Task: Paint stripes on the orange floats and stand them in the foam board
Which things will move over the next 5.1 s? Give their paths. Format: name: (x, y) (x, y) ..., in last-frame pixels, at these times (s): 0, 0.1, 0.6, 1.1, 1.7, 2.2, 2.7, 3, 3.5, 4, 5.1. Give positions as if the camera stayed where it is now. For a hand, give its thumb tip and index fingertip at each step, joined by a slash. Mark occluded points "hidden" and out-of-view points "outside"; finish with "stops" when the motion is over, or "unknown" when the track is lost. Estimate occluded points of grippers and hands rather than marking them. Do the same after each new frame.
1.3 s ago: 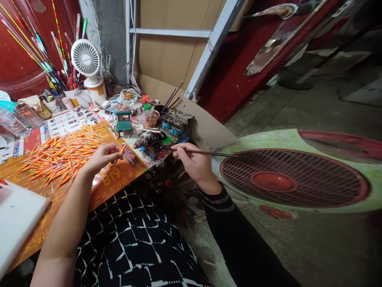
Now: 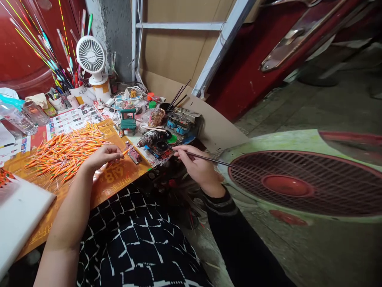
thin dark paintbrush: (199, 157) (201, 157) (168, 175) (146, 176) (143, 177) (143, 177) (131, 188) (132, 187) (132, 188) (127, 192) (147, 165)
right hand: (180, 150)/(174, 149) (183, 150)/(176, 150) (163, 173)/(156, 171) (145, 177)/(139, 172) (140, 176)/(133, 170) (140, 176)/(133, 169) (130, 188)/(124, 181) (129, 187)/(124, 178) (128, 187)/(123, 177) (124, 190)/(117, 181) (141, 163)/(135, 156)

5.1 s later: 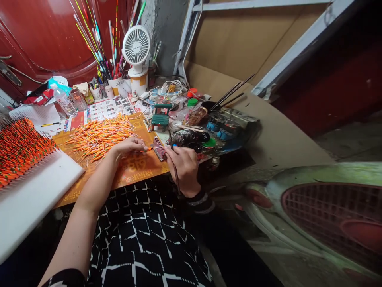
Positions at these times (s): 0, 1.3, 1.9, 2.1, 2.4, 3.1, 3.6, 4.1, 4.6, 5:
thin dark paintbrush: (174, 160) (137, 182) (137, 184) (142, 184) (152, 171) (166, 170) (168, 171) (172, 170) (168, 169) (168, 169)
orange fishing float: (146, 148) (3, 201) outside hidden hidden hidden hidden hidden hidden hidden
left hand: (149, 150)/(143, 153) (16, 200)/(16, 200) (8, 206)/(7, 204) (2, 209)/(3, 207) (40, 177)/(41, 179) (130, 134)/(130, 137) (149, 144)/(148, 143) (149, 148)/(144, 151) (152, 148)/(149, 151) (152, 148)/(149, 152)
right hand: (167, 157)/(162, 148) (129, 182)/(127, 177) (128, 184)/(126, 179) (132, 181)/(129, 177) (148, 172)/(142, 165) (162, 172)/(156, 164) (165, 172)/(159, 163) (170, 170)/(164, 164) (166, 169)/(161, 161) (164, 168)/(158, 161)

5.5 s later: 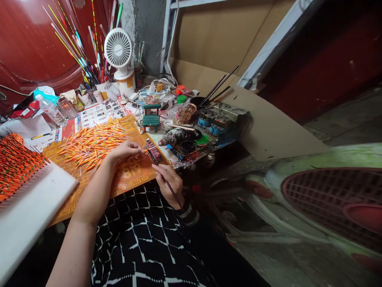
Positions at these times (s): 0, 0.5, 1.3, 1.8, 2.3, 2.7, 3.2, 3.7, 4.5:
thin dark paintbrush: (162, 174) (163, 174) (148, 184) (148, 184) (145, 186) (142, 188) (142, 188) (151, 184) (156, 173)
orange fishing float: (146, 151) (145, 151) (144, 152) (144, 152) (143, 153) (144, 153) (144, 153) (144, 152) (133, 161)
left hand: (145, 152)/(143, 157) (145, 152)/(142, 157) (147, 153)/(140, 158) (147, 154)/(140, 159) (147, 155)/(140, 158) (148, 155)/(140, 158) (148, 156)/(141, 158) (148, 153)/(139, 157) (133, 161)/(132, 164)
right hand: (158, 173)/(151, 165) (159, 172)/(152, 165) (145, 182)/(141, 173) (145, 182)/(140, 172) (143, 184)/(137, 174) (140, 186)/(132, 176) (140, 186)/(133, 176) (148, 184)/(143, 175) (146, 163)/(141, 162)

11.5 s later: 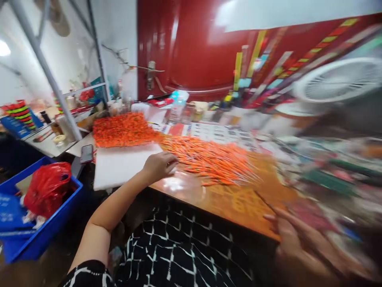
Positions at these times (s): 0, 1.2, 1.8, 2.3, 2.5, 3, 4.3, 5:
thin dark paintbrush: hidden outside hidden hidden outside outside (353, 251) (313, 237)
orange fishing float: hidden (313, 163) (327, 192) (315, 196) (311, 194) (313, 195) (321, 195) (322, 197)
left hand: (175, 162)/(176, 164) (309, 168)/(301, 164) (331, 198)/(310, 192) (313, 198)/(294, 193) (309, 195)/(286, 191) (319, 196)/(290, 192) (332, 200)/(299, 198) (340, 204)/(299, 199)

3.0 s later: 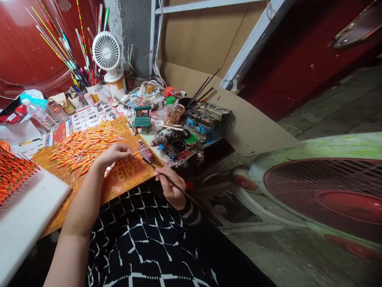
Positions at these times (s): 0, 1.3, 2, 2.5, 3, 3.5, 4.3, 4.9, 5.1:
thin dark paintbrush: (167, 177) (157, 176) (144, 186) (143, 187) (139, 191) (139, 192) (155, 180) (146, 177) (134, 187)
orange fishing float: (135, 155) (137, 153) (136, 155) (136, 155) (137, 155) (137, 156) (133, 156) (126, 167) (116, 175)
left hand: (135, 156)/(130, 159) (139, 154)/(134, 160) (140, 156)/(134, 161) (140, 156)/(132, 160) (141, 157)/(134, 161) (141, 157)/(134, 161) (139, 158)/(129, 162) (127, 169)/(127, 170) (122, 183)/(121, 181)
right hand: (162, 175)/(155, 171) (153, 173)/(146, 168) (141, 186)/(136, 179) (140, 185)/(135, 176) (137, 189)/(129, 180) (136, 190)/(128, 182) (151, 178)/(144, 169) (137, 171)/(133, 169) (123, 183)/(121, 182)

